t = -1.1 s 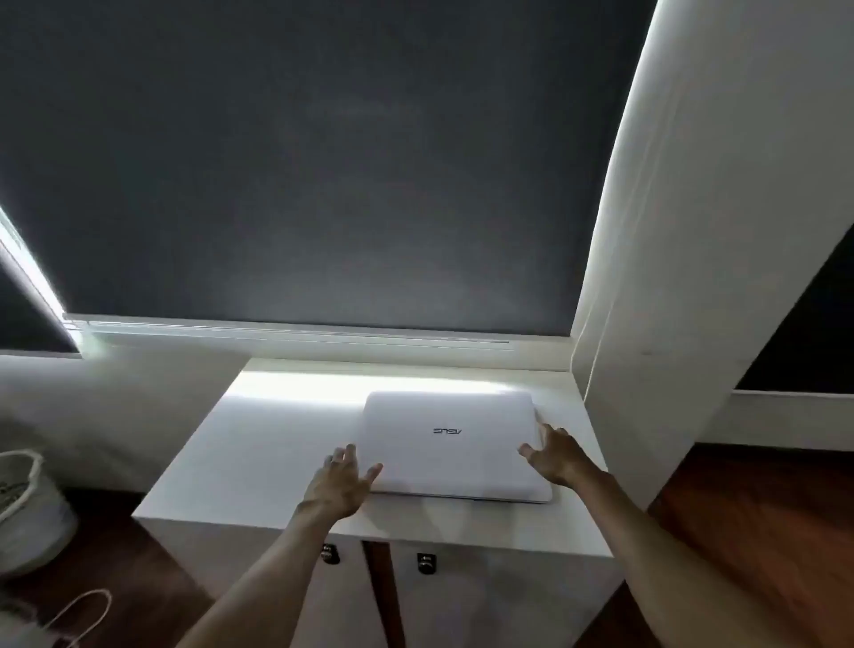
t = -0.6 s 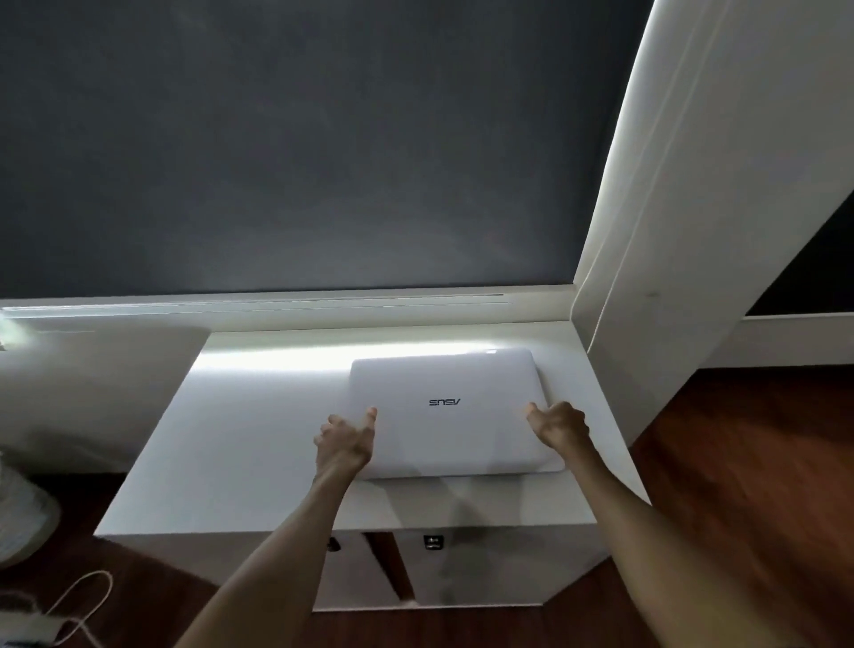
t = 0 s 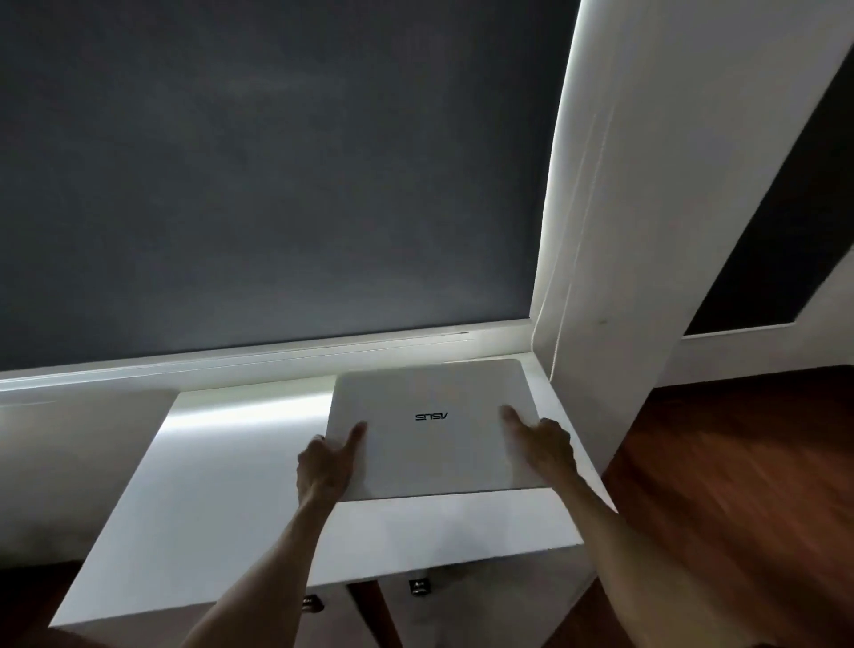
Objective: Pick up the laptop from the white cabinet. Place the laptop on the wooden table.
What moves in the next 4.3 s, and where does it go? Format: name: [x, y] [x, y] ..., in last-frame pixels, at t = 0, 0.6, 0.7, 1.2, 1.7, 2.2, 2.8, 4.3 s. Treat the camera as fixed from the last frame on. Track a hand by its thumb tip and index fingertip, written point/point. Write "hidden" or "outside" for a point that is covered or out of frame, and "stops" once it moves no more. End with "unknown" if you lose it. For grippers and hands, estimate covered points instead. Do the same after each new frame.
white ASUS laptop: [434, 428] [606, 365] [676, 376] outside outside outside outside outside
left hand: [363, 421]/[339, 453] [526, 341]/[493, 358] [592, 344]/[554, 357] outside outside outside outside outside
right hand: [505, 405]/[533, 431] [739, 370]/[728, 395] [833, 394]/[808, 416] outside unknown

